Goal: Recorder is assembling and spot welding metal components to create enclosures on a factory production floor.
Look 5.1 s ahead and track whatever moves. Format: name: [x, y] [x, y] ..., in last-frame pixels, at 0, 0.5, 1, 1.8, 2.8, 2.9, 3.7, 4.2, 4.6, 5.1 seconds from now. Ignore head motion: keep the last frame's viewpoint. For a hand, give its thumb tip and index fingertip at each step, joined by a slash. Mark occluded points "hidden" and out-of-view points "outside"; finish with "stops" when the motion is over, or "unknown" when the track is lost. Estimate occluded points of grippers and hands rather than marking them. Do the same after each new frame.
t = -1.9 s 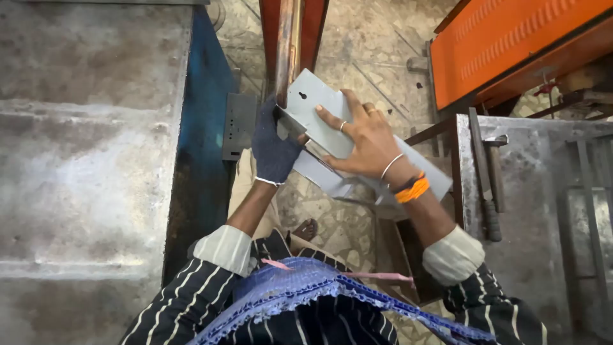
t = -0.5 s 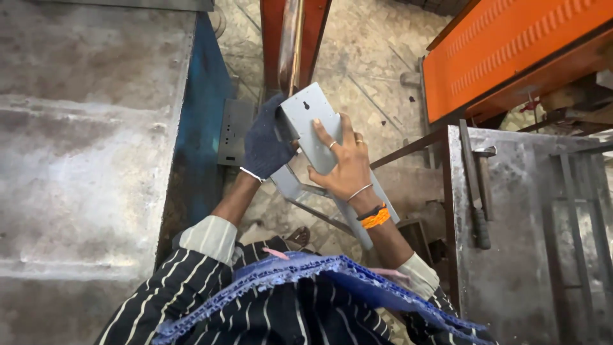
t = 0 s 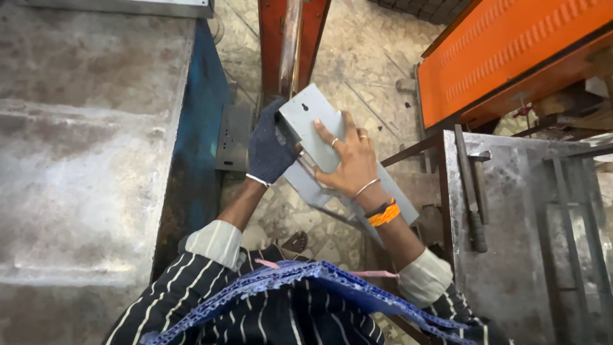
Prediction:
grey sheet-metal enclosure frame: [343, 165] [353, 154] [354, 151] [337, 162] [362, 225] [363, 224] [342, 215] [274, 193] [254, 177] [277, 200]
small flat metal strip: hidden hidden hidden hidden hidden hidden [244, 135] [339, 145] [341, 155] [269, 147]
left hand: [303, 141]/[279, 102] [306, 137]/[274, 103] [306, 141]/[272, 108] [306, 135]/[282, 95] [286, 182]/[289, 167] [286, 178]/[287, 172] [243, 152]/[245, 164] [327, 172]/[322, 168] [323, 179]/[326, 162] [276, 186]/[286, 167]
right hand: [318, 171]/[312, 124] [326, 160]/[307, 115] [328, 160]/[308, 116] [316, 164]/[333, 100] [322, 209]/[354, 154] [323, 213]/[352, 157] [400, 257]/[474, 169] [332, 213]/[345, 172] [304, 189]/[313, 178] [299, 211]/[314, 199]

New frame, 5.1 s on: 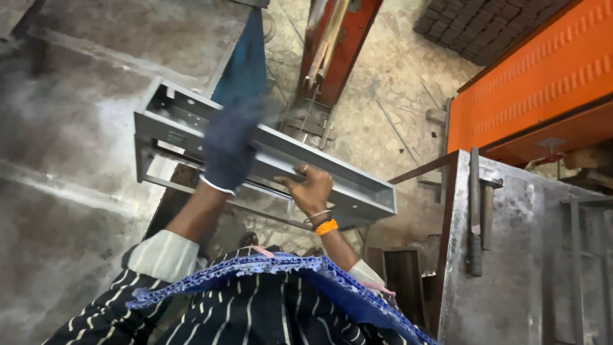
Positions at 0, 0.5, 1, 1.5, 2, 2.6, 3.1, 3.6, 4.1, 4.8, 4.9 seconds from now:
grey sheet-metal enclosure frame: [259, 163] [268, 169] [245, 177] [207, 175] [231, 131] [247, 106] [249, 105] [234, 117] [244, 108] stops
small flat metal strip: [261, 109] [193, 82] [230, 107] [225, 102] [244, 65] [258, 37] [254, 36] [260, 112] [314, 91] [312, 74] [309, 70]
left hand: [250, 131]/[261, 112] [180, 94]/[190, 103] [216, 118]/[223, 131] [212, 112]/[221, 125] [229, 72]/[237, 85] [248, 44]/[253, 53] [243, 48]/[251, 61] [244, 102]/[253, 95] [256, 80]/[259, 56] stops
right hand: [276, 178]/[294, 172] [316, 185]/[328, 183] [323, 188]/[332, 180] [290, 150]/[285, 151] [281, 122]/[307, 92] [273, 101]/[317, 60] [275, 110]/[314, 69] [256, 116]/[262, 108] [318, 100]/[321, 90] [311, 68]/[306, 65] [310, 67]/[304, 63]

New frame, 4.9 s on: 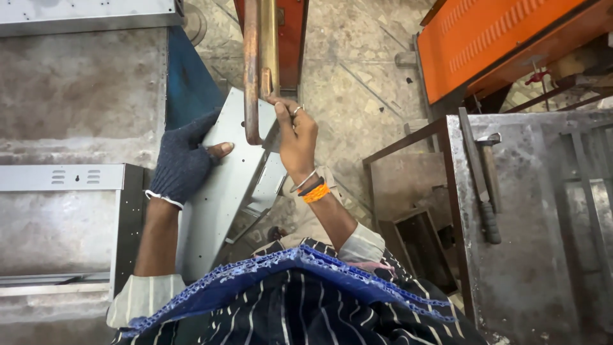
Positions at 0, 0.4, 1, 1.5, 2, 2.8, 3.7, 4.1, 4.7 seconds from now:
small flat metal strip: [279, 107] [282, 111] [290, 111] [288, 112] [285, 116] [283, 118] [288, 118] stops
left hand: [231, 146]/[222, 113] [234, 146]/[227, 115] [232, 136]/[227, 115] [230, 137]/[226, 114] [228, 143]/[219, 124] [227, 145]/[224, 125] stops
right hand: [279, 104]/[270, 101] [257, 155]/[276, 104] [262, 142]/[284, 103] [261, 143]/[282, 106] [278, 133]/[276, 109] [275, 140]/[276, 111] [259, 145]/[280, 109] stops

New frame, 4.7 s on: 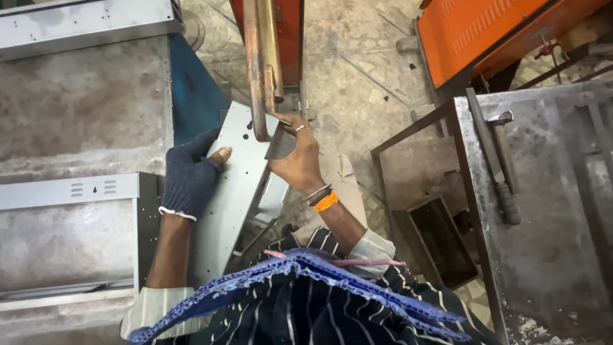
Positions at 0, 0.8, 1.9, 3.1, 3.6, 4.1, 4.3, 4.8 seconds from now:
grey sheet-metal enclosure frame: [232, 192] [215, 194] [191, 222] [173, 283] [203, 313] outside [389, 298] outside
small flat metal strip: [284, 123] [281, 107] hidden [287, 141] [308, 143] [337, 173] [366, 167] [423, 108]
left hand: [227, 151]/[221, 131] [223, 129]/[217, 114] [194, 133]/[199, 126] [206, 130]/[205, 155] [216, 168]/[214, 171] [334, 184]/[320, 190] [362, 180]/[351, 187] [416, 125]/[403, 135]
right hand: [259, 153]/[275, 116] [262, 137]/[275, 99] [259, 190]/[267, 139] [282, 158]/[279, 126] [322, 149]/[323, 142] [381, 182]/[368, 162] [393, 228]/[389, 204] [440, 238]/[447, 236]

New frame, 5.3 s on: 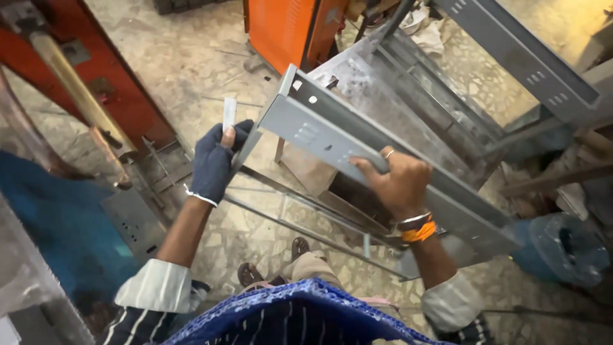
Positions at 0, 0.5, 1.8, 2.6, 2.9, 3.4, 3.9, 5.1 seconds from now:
grey sheet-metal enclosure frame: [364, 187] [454, 102] [478, 64] [464, 70] stops
grey sheet-metal enclosure frame: outside outside outside outside outside outside outside [311, 149]
small flat metal strip: [229, 116] [277, 116] [300, 109] [251, 135] [198, 188] hidden hidden [242, 146]
left hand: [230, 128]/[245, 136] [277, 125]/[285, 129] [302, 115]/[308, 121] [258, 145]/[261, 140] [196, 193]/[200, 193] outside [153, 269]/[149, 269] [246, 150]/[243, 138]
right hand: [353, 161]/[382, 164] [406, 71]/[444, 76] [418, 49]/[437, 38] [279, 138]/[278, 126] [244, 184]/[241, 174] [244, 210]/[242, 201] [230, 225]/[226, 215] [312, 152]/[304, 143]

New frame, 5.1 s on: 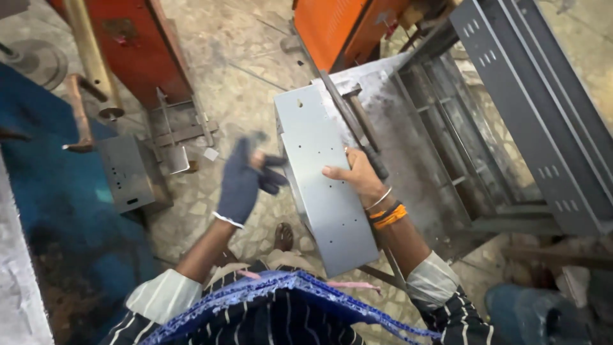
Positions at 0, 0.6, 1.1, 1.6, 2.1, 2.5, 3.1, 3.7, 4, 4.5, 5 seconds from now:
grey sheet-metal enclosure frame: [324, 177] [364, 196] [367, 196] [365, 199] [360, 200] [360, 202] [363, 203] [367, 208] [360, 214] [345, 206] [352, 211]
small flat metal strip: [257, 144] [297, 113] [307, 116] [301, 116] [294, 117] [288, 117] [289, 119] [289, 120] [292, 116] [298, 107] [292, 104]
left hand: [259, 151]/[261, 136] [312, 164]/[311, 116] [319, 160]/[318, 125] [339, 154]/[335, 127] [335, 149]/[329, 124] [310, 140]/[308, 113] [331, 123]/[320, 132] [296, 121]/[302, 134] [310, 111]/[299, 135] [302, 109]/[298, 132] [293, 101]/[292, 128]
right hand: [324, 171]/[319, 158] [354, 191]/[346, 175] [357, 192]/[349, 180] [357, 196]/[352, 182] [358, 194]/[351, 183] [360, 195]/[354, 183] [355, 198]/[349, 186] [368, 208]/[359, 189] [381, 223]/[373, 197] [389, 207]/[381, 214] [388, 207]/[374, 214]

